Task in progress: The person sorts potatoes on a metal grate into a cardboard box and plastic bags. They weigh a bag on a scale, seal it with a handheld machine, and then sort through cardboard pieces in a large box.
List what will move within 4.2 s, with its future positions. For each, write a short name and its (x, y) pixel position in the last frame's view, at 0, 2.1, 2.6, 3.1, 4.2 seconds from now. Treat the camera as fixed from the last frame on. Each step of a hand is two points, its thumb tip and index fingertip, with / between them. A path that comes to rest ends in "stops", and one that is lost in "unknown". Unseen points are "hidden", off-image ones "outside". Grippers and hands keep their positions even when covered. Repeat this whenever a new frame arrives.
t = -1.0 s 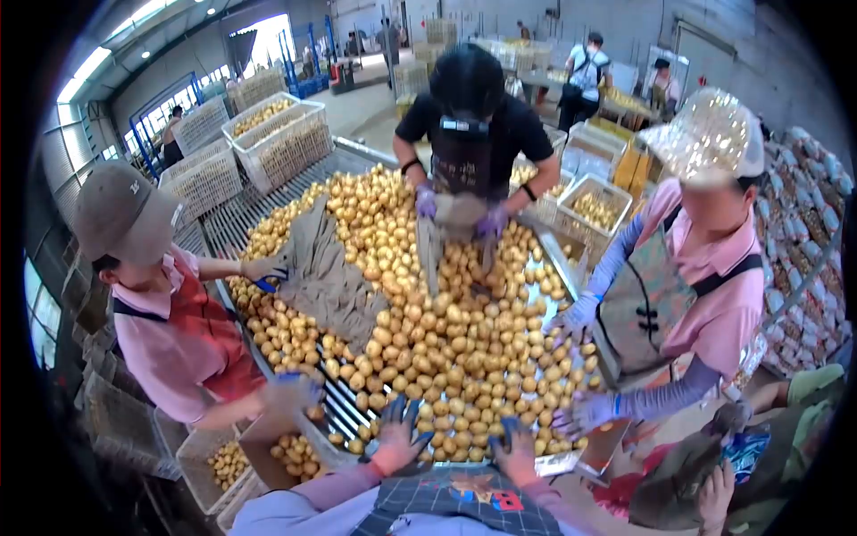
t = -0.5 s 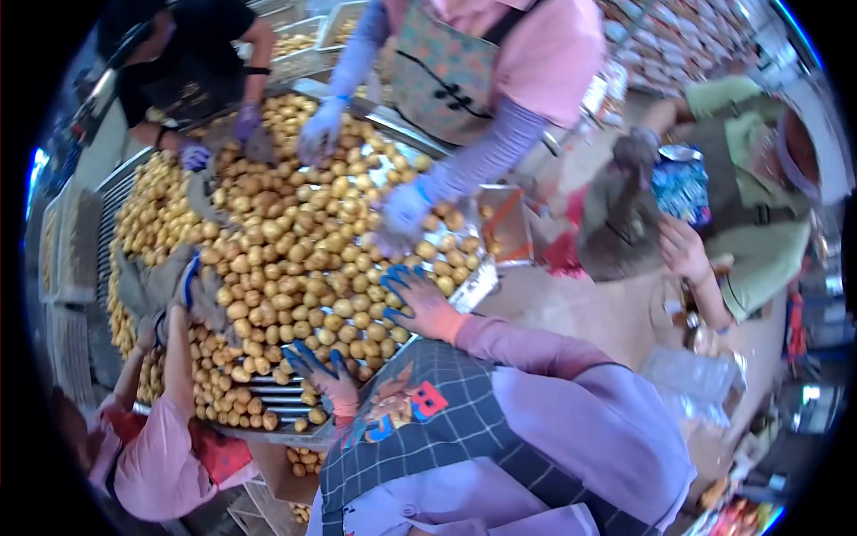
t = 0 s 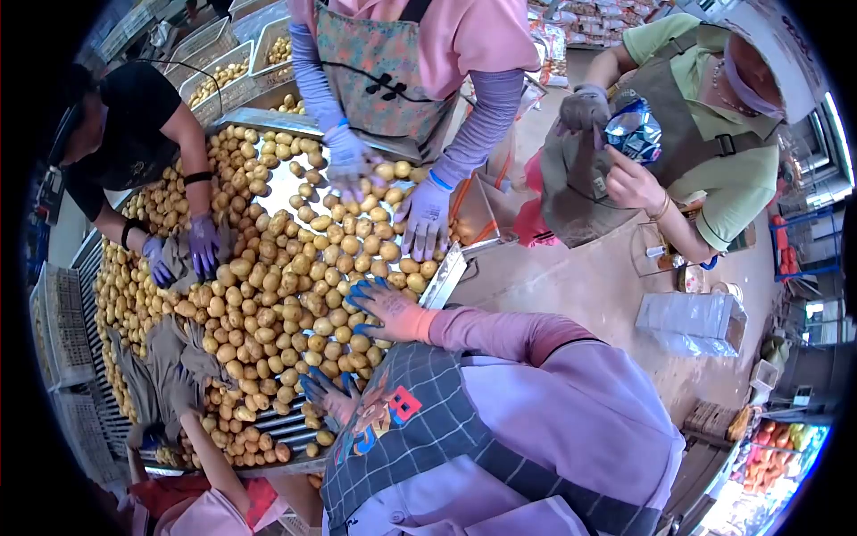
left hand: (336, 374)/(303, 365) (357, 379)/(323, 365) (340, 374)/(306, 363) (362, 375)/(324, 360) (364, 395)/(327, 403)
right hand: (363, 331)/(353, 296) (214, 471)/(205, 465) (211, 441)/(193, 420) (379, 357)/(356, 340) (420, 348)/(400, 339)

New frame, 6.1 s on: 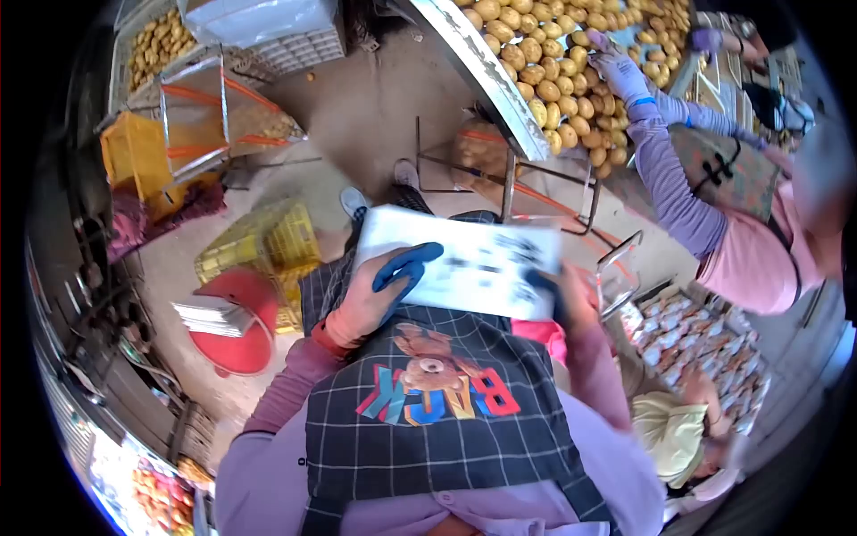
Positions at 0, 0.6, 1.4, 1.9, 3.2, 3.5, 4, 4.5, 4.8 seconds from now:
white printed label card: (458, 264) (473, 160) hidden hidden hidden hidden hidden hidden hidden
left hand: (405, 271)/(417, 245) (377, 286)/(382, 279) (349, 225)/(364, 215) (427, 27)/(424, 19) outside outside outside unknown
right hand: (528, 276)/(525, 258) (488, 178)/(490, 164) (521, 219)/(524, 209) (494, 61)/(513, 40) (504, 10)/outside (570, 7)/(582, 5) (558, 39)/(579, 31) (569, 41)/(579, 37) outside

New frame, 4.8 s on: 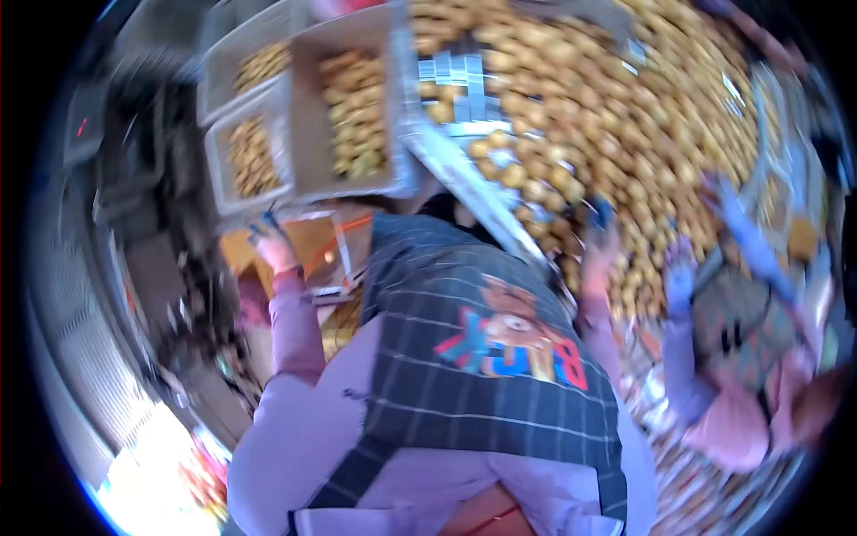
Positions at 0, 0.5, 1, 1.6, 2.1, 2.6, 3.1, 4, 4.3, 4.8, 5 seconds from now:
oval tan potato: hidden hidden hidden (544, 196) (578, 216) (583, 195) (554, 166) (99, 176) hidden hidden hidden
oval yellow potato: hidden hidden hidden hidden hidden (607, 188) (576, 151) hidden hidden hidden hidden
left hand: (270, 215)/(260, 221) (531, 227)/(543, 186) (552, 166)/(565, 134) (558, 210)/(566, 194) (595, 190)/(604, 203) (585, 139)/(622, 171) (564, 142)/(577, 133) (78, 181)/(88, 154) unknown
right hand: (585, 223)/(597, 205) (573, 281)/(583, 260) (653, 246)/(664, 241) (683, 170)/(697, 161) (662, 155)/(659, 139) (666, 149)/(668, 136) (649, 167)/(642, 159) (508, 170)/(498, 162) (526, 190)/(515, 180) (549, 253)/(558, 229) (562, 261)/(570, 242)

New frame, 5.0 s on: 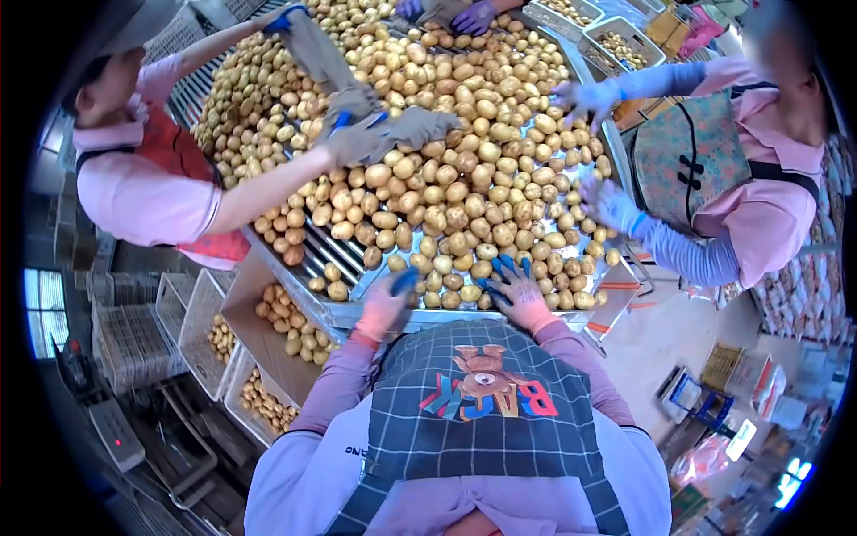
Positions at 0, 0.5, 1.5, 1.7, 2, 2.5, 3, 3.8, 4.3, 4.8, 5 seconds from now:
left hand: (415, 289)/(411, 269) (385, 276)/(364, 253) (388, 281)/(363, 252) (402, 287)/(380, 253) (405, 287)/(388, 255) (404, 290)/(394, 259) (391, 286)/(370, 258) (397, 282)/(381, 257) (398, 282)/(380, 261) (391, 281)/(374, 262) (391, 282)/(373, 263)
right hand: (495, 299)/(487, 282) (499, 298)/(496, 281) (474, 313)/(480, 290) (468, 332)/(467, 307) (476, 311)/(489, 302) (503, 302)/(518, 286) (487, 295)/(493, 279) (502, 304)/(489, 281) (476, 305)/(467, 289) (484, 292)/(480, 269) (507, 285)/(507, 267)

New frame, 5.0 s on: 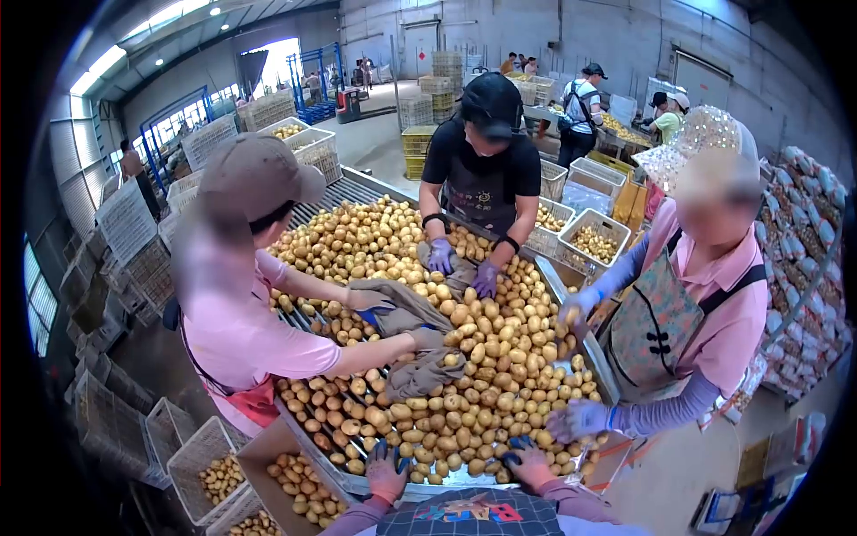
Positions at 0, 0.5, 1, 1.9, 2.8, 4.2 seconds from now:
left hand: (408, 462)/(394, 448) (409, 463)/(394, 448) (410, 462)/(395, 446) (408, 463)/(392, 446) (413, 464)/(401, 448) (451, 492)/(448, 477)
right hand: (504, 462)/(504, 449) (511, 467)/(507, 457) (474, 477)/(467, 462) (462, 471)/(456, 455) (488, 488)/(488, 471) (462, 474)/(451, 461)

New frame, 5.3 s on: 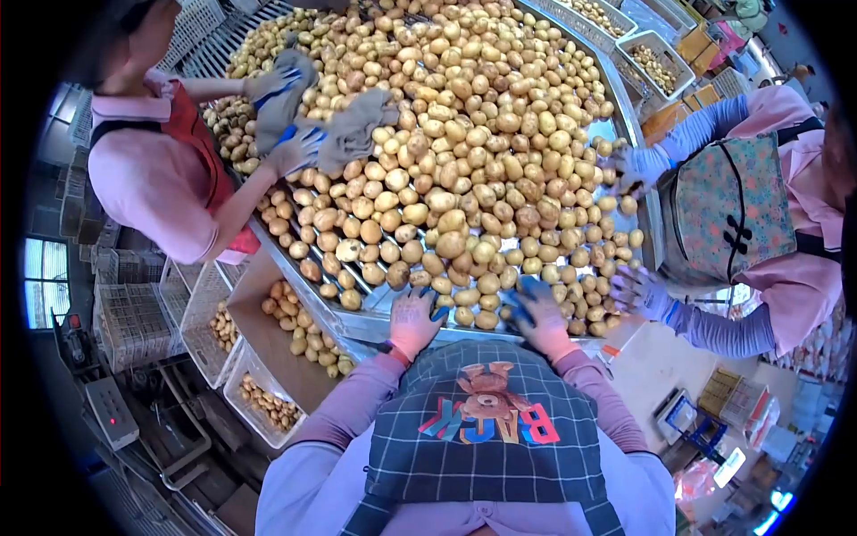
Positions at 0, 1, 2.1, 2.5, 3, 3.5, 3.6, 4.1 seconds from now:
left hand: (446, 315)/(432, 296) (277, 393)/(279, 383) (284, 318)/(277, 312) (462, 321)/(462, 300) (389, 304)/(360, 284) (484, 424)/(456, 416) (493, 453)/(466, 449) outside
right hand: (520, 320)/(517, 303) (518, 324)/(515, 305) (535, 327)/(538, 309) (542, 287)/(548, 272) (657, 338)/(664, 330) (583, 351)/(583, 341) (582, 352)/(580, 342) (602, 374)/(599, 370)

